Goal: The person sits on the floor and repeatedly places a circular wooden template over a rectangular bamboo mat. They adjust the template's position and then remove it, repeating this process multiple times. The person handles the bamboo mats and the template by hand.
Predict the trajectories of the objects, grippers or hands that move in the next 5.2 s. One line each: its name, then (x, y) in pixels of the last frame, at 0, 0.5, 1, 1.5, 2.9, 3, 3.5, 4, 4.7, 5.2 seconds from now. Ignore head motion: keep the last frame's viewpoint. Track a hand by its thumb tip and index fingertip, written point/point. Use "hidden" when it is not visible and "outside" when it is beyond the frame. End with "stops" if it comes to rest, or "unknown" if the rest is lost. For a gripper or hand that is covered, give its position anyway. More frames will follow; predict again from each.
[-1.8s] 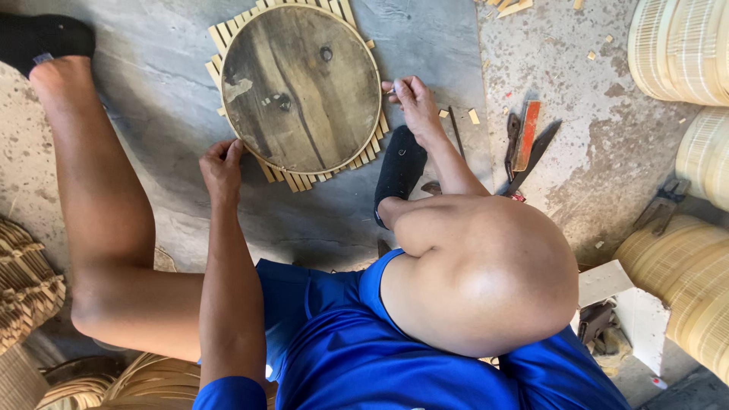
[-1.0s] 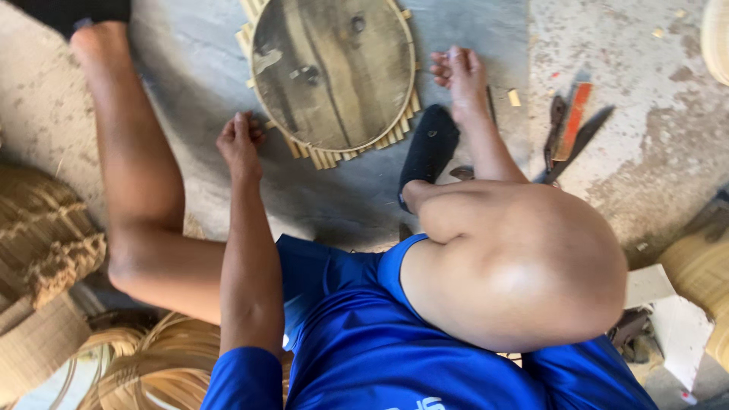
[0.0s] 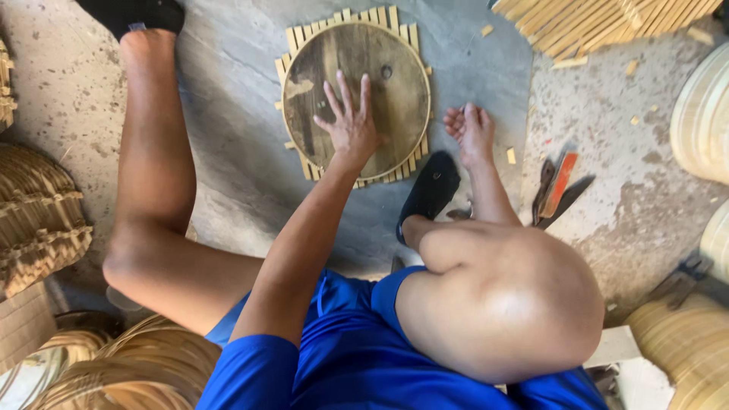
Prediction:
round wooden template: (355, 100) (355, 98) (358, 102) (363, 90) (367, 96) (369, 97) (371, 101) (358, 107) (363, 101) (365, 95)
left hand: (388, 144)/(362, 77) (389, 146)/(363, 76) (376, 120)/(376, 78) (382, 118)/(383, 82) (401, 147)/(380, 76) (402, 148)/(380, 77) (401, 150)/(382, 80) (393, 140)/(371, 78) (377, 124)/(376, 79) (381, 120)/(379, 72)
right hand: (469, 105)/(462, 110) (468, 85)/(466, 87) (272, 73)/(271, 66) (277, 75)/(278, 76) (415, 30)/(422, 25) (427, 41)/(434, 38) (448, 89)/(451, 88) (444, 134)/(446, 130) (287, 163)/(284, 157) (292, 175)/(291, 171)

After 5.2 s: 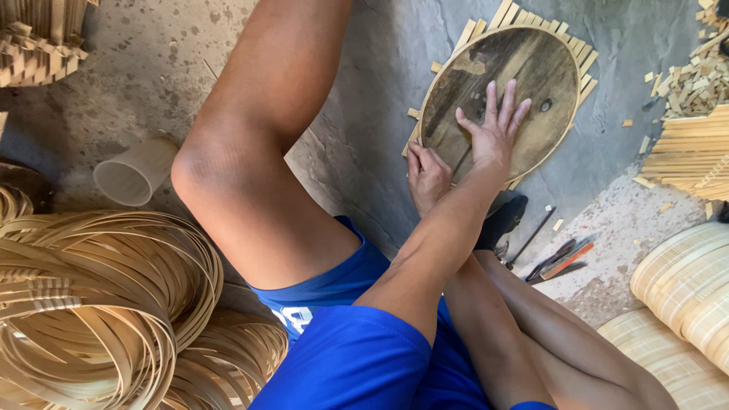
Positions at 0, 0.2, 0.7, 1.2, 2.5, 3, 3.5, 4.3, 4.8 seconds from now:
round wooden template: (499, 108) (498, 112) (480, 76) (494, 106) (445, 99) (469, 88) (481, 75) outside outside
bamboo slat mat: (499, 105) (499, 105) (499, 105) (499, 105) (499, 105) (499, 105) (499, 105) (499, 105) (522, 96)
small blue marking pen: hidden hidden hidden hidden hidden (580, 149) (572, 145) (548, 165) (553, 142)
left hand: (497, 139)/(529, 98) (495, 142)/(528, 100) (483, 115)/(516, 66) (494, 137)/(528, 97) (473, 172)/(497, 95) (449, 70)/(436, 47) (452, 40)/(446, 31) (408, 2)/outside (461, 58)/(456, 67)
right hand: (411, 149)/(411, 144) (412, 145)/(413, 138) (409, 149)/(409, 137) (413, 162)/(415, 152) (584, 164)/(579, 151) (591, 151)/(576, 148) (576, 149)/(566, 138) (557, 164)/(549, 155) (565, 146)/(551, 138)

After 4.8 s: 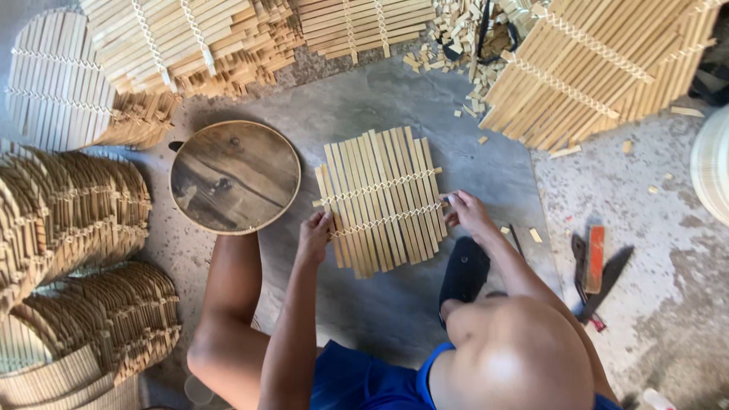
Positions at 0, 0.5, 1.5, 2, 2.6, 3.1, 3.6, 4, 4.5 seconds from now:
bamboo slat mat: (380, 200) (382, 4) (367, 6) stops
bamboo slat mat: (587, 68) (587, 68) (573, 69) (402, 158) (370, 215) (362, 202) (368, 211) (366, 195) (365, 190)
small blue marking pen: (447, 198) (467, 210) (467, 217) (447, 211) (424, 203) (415, 189) stops
left hand: (331, 213)/(336, 216) (373, 51)/(373, 53) (505, 66)/(508, 70) (340, 197)/(346, 195) (317, 244)/(307, 239) (312, 224)/(315, 222) (304, 230)/(310, 223) (314, 218)/(313, 214) (319, 227)/(318, 222)
right hand: (455, 195)/(446, 196) (477, 210)/(468, 209) (477, 215)/(467, 215) (482, 205)/(474, 207) (429, 201)/(424, 200) (416, 186)/(410, 188) (422, 203)/(418, 203) (423, 181)/(419, 182) (419, 183)/(415, 182)

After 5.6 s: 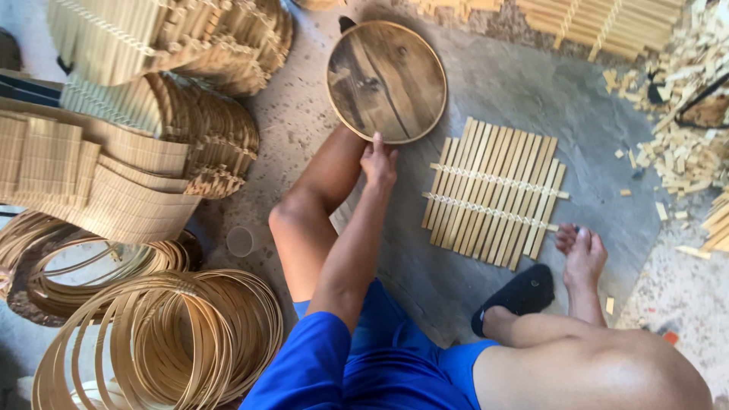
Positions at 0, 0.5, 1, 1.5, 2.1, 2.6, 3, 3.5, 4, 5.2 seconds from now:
round wooden template: (386, 82) (474, 160) (490, 194) (508, 184) stops
bamboo slat mat: (494, 194) (494, 194) (494, 194) (493, 191) (505, 185) (505, 180) (513, 182) (503, 191) (487, 189) (502, 188)
small blue marking pen: hidden hidden (560, 221) (566, 220) (584, 221) (588, 222) (599, 226) (589, 222) (579, 218) (596, 221)
left hand: (378, 137)/(380, 135) (420, 202)/(424, 199) (435, 230)/(438, 226) (420, 204)/(414, 216) (430, 187)/(432, 185) (436, 186)/(436, 184) (440, 184)/(440, 182) (436, 187)/(435, 188) (432, 193)/(429, 196) (425, 184)/(428, 185)
right hand: (584, 227)/(575, 224) (582, 227)/(574, 225) (568, 221)/(563, 222) (576, 218)/(566, 221) (593, 221)/(583, 220) (597, 221)/(589, 221) (605, 224)/(598, 224) (596, 226)/(588, 224) (588, 216)/(575, 219) (605, 221)/(596, 221)

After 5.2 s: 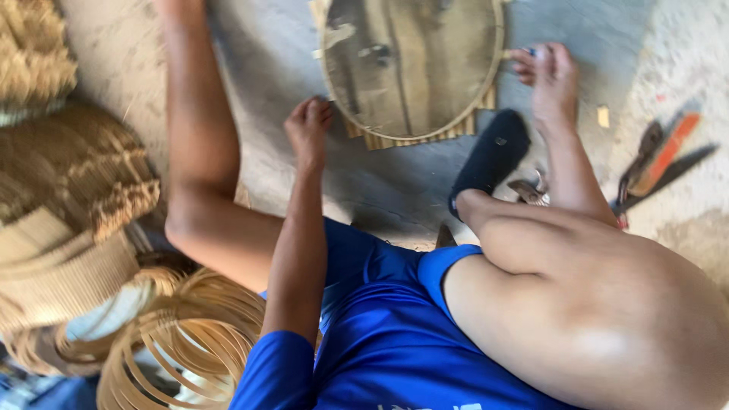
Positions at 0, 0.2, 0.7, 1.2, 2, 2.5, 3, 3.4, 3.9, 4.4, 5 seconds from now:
round wooden template: (412, 48) (412, 48) (412, 48) (412, 48) (399, 70) (402, 64) (395, 69) (389, 80) (391, 76) (399, 74) (399, 75)
bamboo slat mat: (412, 51) (424, 47) (432, 37) (438, 54) (402, 71) stops
small blue marking pen: (531, 52) (525, 60) (528, 67) (534, 72) (447, 9) hidden hidden hidden hidden (476, 11) hidden
left hand: (314, 101)/(320, 98) (316, 100)/(322, 95) (316, 105)/(325, 102) (324, 109)/(327, 105) (405, 83)/(403, 40) (409, 85)/(408, 47) (404, 84)/(402, 38) (393, 95)/(392, 48) (415, 125)/(388, 50) (422, 120)/(395, 44) (423, 118)/(396, 42)
right hand: (541, 49)/(531, 52) (534, 58)/(532, 56) (536, 64)/(534, 61) (543, 70)/(541, 66) (452, 7)/(455, 0) (301, 64)/(300, 61) (314, 36)/(314, 34) (339, 14)/(337, 11) outside (478, 11)/(483, 6) (495, 62)/(500, 62)

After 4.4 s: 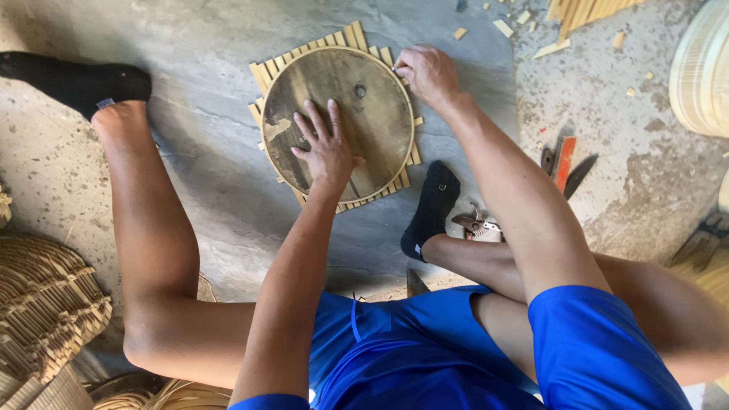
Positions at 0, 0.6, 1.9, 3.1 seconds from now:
round wooden template: (337, 125) (338, 127) (309, 155) (315, 156)
left hand: (364, 163)/(330, 99) (364, 161)/(331, 98) (342, 159)/(327, 124) (346, 162)/(333, 127)
right hand: (397, 70)/(401, 66) (418, 109)/(422, 109) (264, 217)/(263, 215) (209, 172)/(207, 171)

